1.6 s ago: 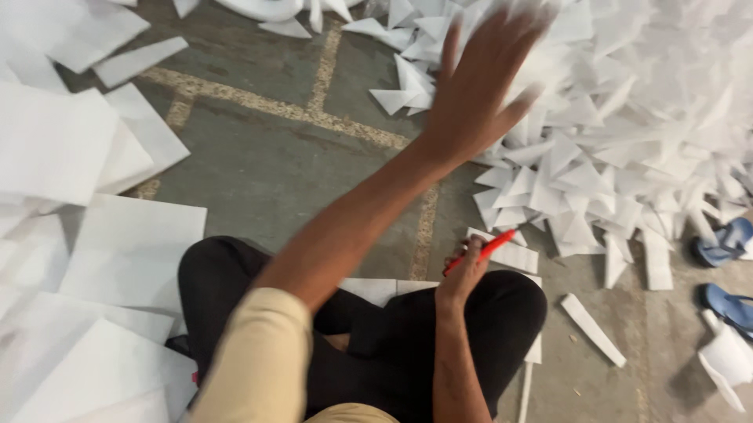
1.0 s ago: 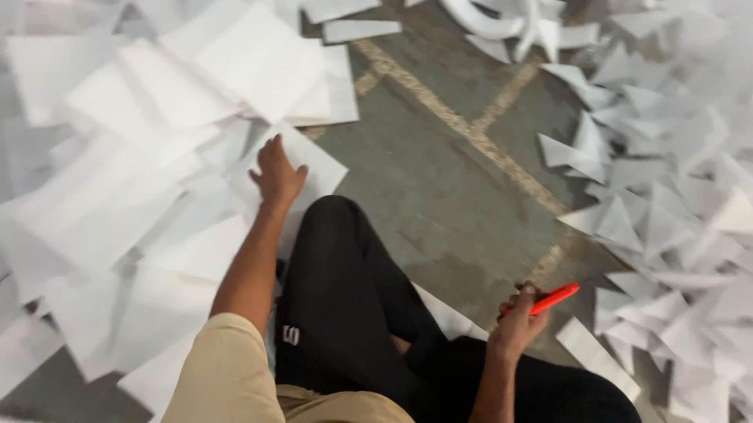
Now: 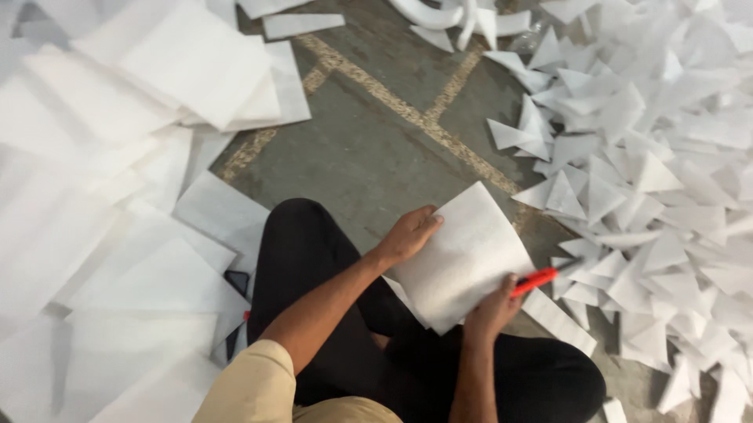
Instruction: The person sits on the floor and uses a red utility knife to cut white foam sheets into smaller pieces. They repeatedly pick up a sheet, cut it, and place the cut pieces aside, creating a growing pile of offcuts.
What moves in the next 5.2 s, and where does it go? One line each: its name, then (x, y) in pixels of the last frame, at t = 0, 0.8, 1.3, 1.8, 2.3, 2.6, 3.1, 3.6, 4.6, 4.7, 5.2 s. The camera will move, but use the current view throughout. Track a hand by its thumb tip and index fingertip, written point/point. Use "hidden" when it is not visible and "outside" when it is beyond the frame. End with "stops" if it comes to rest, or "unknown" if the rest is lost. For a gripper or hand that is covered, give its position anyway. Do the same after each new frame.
red utility knife: (535, 281) (451, 243) (394, 168) (388, 151) (405, 269) (408, 222) (399, 148) (409, 269) (404, 188) (406, 222) (407, 250)
white foam square sheet: (462, 256) (385, 196) (381, 182) (378, 181) (391, 178) (390, 178) (388, 177) (389, 179) stops
left hand: (439, 227)/(437, 213) (384, 230)/(376, 181) (376, 202)/(379, 165) (377, 196)/(378, 162) (387, 210)/(377, 180) (383, 215)/(382, 172) (382, 208)/(385, 171) (387, 220)/(385, 174) (392, 220)/(386, 175) (392, 220)/(386, 175) (383, 207)/(384, 194)
right hand: (510, 277)/(506, 272) (438, 262)/(452, 241) (395, 197)/(399, 170) (393, 177)/(393, 153) (413, 299)/(414, 270) (410, 253)/(416, 225) (401, 172)/(403, 151) (413, 297)/(415, 269) (406, 213)/(409, 188) (407, 251)/(408, 221) (410, 280)/(416, 254)

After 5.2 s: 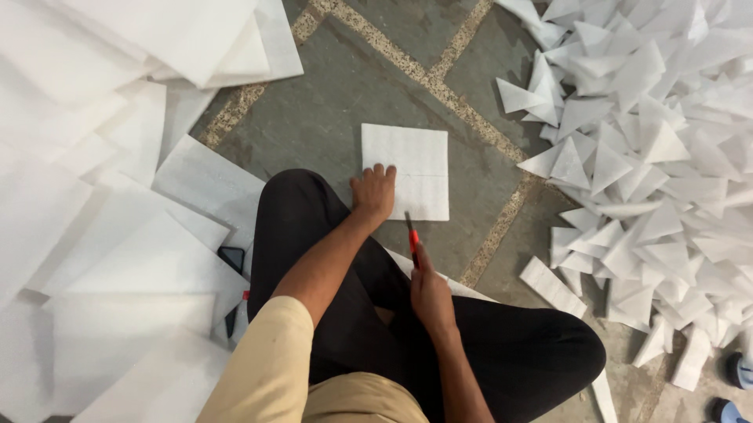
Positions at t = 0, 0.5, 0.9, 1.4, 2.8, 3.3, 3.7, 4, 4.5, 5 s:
red utility knife: (413, 240) (413, 148) (411, 193) (460, 213) (427, 232) (442, 233) (490, 236) (459, 251) (564, 286) (505, 237)
white foam square sheet: (405, 172) (407, 169) (405, 172) (420, 199) (406, 215) (421, 237) (398, 206) (425, 286) hidden hidden
white foam square sheet: (177, 28) (177, 28) (177, 28) (177, 28) (177, 28) (177, 28) (177, 28) (177, 28) (177, 28) outside
left hand: (386, 188)/(388, 174) (388, 181)/(394, 156) (387, 181)/(395, 153) (390, 200)/(410, 181) (402, 187)/(394, 166) (411, 252)/(416, 228) (407, 216)/(398, 190) (447, 288)/(454, 268) (618, 202)/(661, 149) (228, 67)/(237, 24)
right hand: (415, 271)/(422, 244) (412, 175)/(418, 149) (412, 217)/(412, 185) (451, 235)/(455, 229) (411, 243)/(427, 234) (420, 254)/(429, 235) (461, 244)/(471, 250) (458, 264)/(467, 258) (542, 279)/(537, 280) (483, 240)/(482, 240)

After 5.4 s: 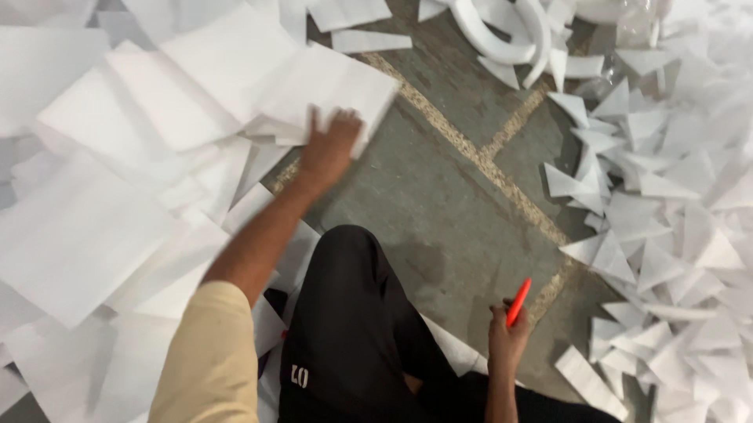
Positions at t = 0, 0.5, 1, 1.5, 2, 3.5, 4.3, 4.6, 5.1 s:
red utility knife: (519, 301) (481, 289) (448, 234) (443, 186) (437, 295) (438, 278) (449, 207) (446, 216) (436, 312)
white foam square sheet: (329, 96) (427, 219) (437, 228) (436, 227) (435, 227) (439, 224) (442, 226) (442, 226) (445, 236)
left hand: (347, 148)/(357, 123) (429, 264)/(437, 229) (411, 241)/(425, 206) (419, 225)/(425, 204) (413, 242)/(426, 204) (419, 251)/(427, 208) (422, 253)/(427, 209) (425, 255)/(429, 211) (421, 241)/(421, 235)
right hand: (496, 306)/(502, 301) (470, 306)/(483, 288) (442, 260)/(455, 234) (439, 210)/(445, 187) (438, 326)/(443, 300) (438, 309)/(444, 282) (443, 233)/(453, 209) (443, 243)/(450, 218) (435, 341)/(444, 312)

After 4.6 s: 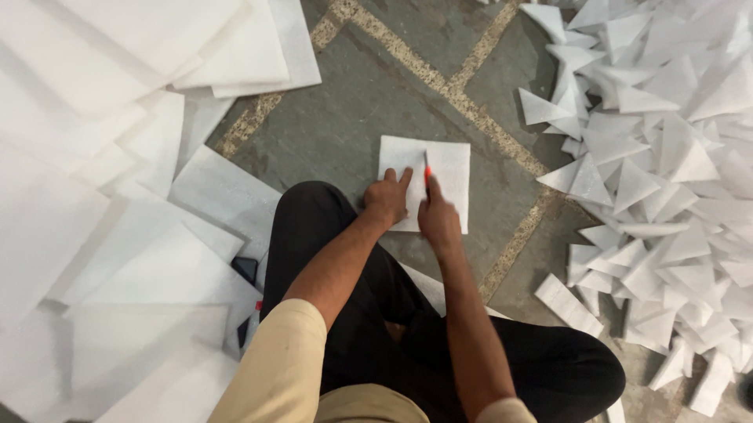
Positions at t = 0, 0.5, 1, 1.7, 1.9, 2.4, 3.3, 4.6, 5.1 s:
red utility knife: (427, 173) (423, 274) (432, 185) (426, 261) (442, 265) (476, 229) (448, 242) (461, 282) (561, 297)
white foam square sheet: (424, 184) (426, 193) (426, 183) (425, 184) (427, 192) (427, 227) (418, 235) (426, 315) hidden
left hand: (408, 216)/(409, 168) (403, 200)/(402, 194) (405, 203)/(414, 163) (399, 195)/(411, 164) (400, 199)/(418, 175) (412, 208)/(400, 178) (413, 205)/(414, 191) (449, 319)/(455, 282) (654, 225)/(680, 165)
right hand: (426, 202)/(431, 174) (424, 303)/(431, 273) (427, 212)/(439, 184) (426, 292)/(433, 260) (440, 293)/(450, 275) (457, 242)/(453, 247) (425, 253)/(431, 250) (454, 296)/(470, 285) (543, 287)/(534, 282)

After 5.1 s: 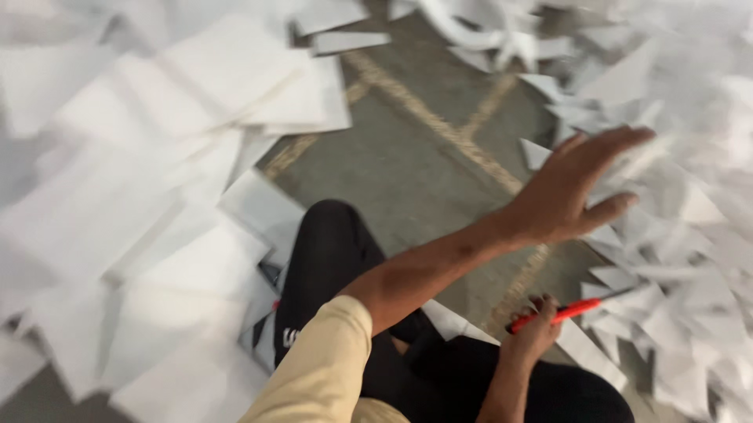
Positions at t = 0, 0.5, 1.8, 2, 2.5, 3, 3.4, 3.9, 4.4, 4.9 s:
red utility knife: (573, 310) (536, 278) (548, 286) (564, 305) (553, 293) (501, 265) (449, 222) (449, 162) (446, 223) (446, 263)
white foam square sheet: (153, 103) (155, 68) (463, 215) (491, 259) (478, 269) (440, 201) (436, 191) stops
left hand: (627, 201)/(636, 142) (242, 84)/(195, 47) (411, 208)/(417, 179) (442, 237)/(456, 211) (449, 225)/(448, 228) (432, 224)/(437, 187) (418, 218)/(430, 183) (425, 205)/(432, 185) (420, 227)/(432, 185) (426, 214)/(432, 199)
right hand: (553, 298)/(546, 295) (516, 274)/(512, 274) (522, 281)/(531, 276) (539, 291)/(539, 295) (530, 286)/(528, 281) (483, 279)/(499, 264) (445, 249)/(457, 222) (444, 188)/(452, 164) (444, 247)/(449, 221) (446, 293)/(455, 267)

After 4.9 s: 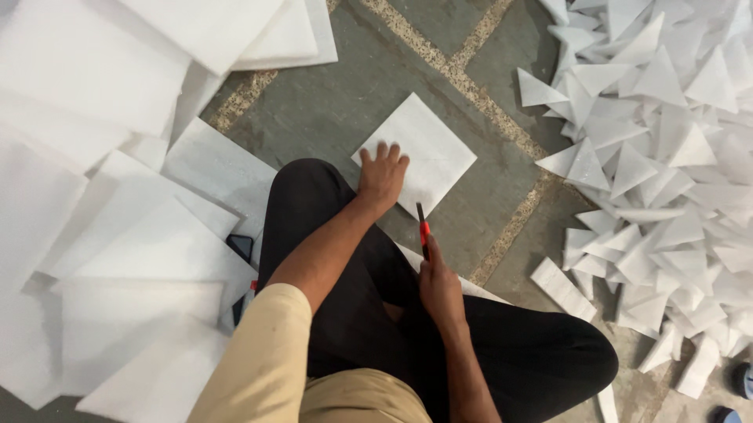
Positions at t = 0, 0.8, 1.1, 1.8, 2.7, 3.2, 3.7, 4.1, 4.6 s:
red utility knife: (424, 231) (424, 121) (420, 227) (428, 151) (425, 255) (427, 161) (427, 140) (417, 262) (476, 224)
white foam square sheet: (414, 156) (418, 161) (418, 160) (421, 164) (424, 163) (420, 161) (422, 160) (415, 163) (428, 210)
left hand: (397, 173)/(403, 155) (395, 191)/(404, 143) (393, 193)/(403, 141) (398, 196)/(403, 144) (400, 178)/(400, 172) (406, 187)/(410, 140) (405, 185)/(408, 144) (397, 186)/(405, 149) (409, 193)/(400, 164)
right hand: (425, 264)/(432, 234) (424, 150)/(428, 126) (423, 255)/(425, 230) (424, 178)/(433, 151) (426, 285)/(433, 255) (423, 189)/(433, 162) (424, 167)/(432, 142) (416, 286)/(431, 260) (460, 230)/(464, 229)

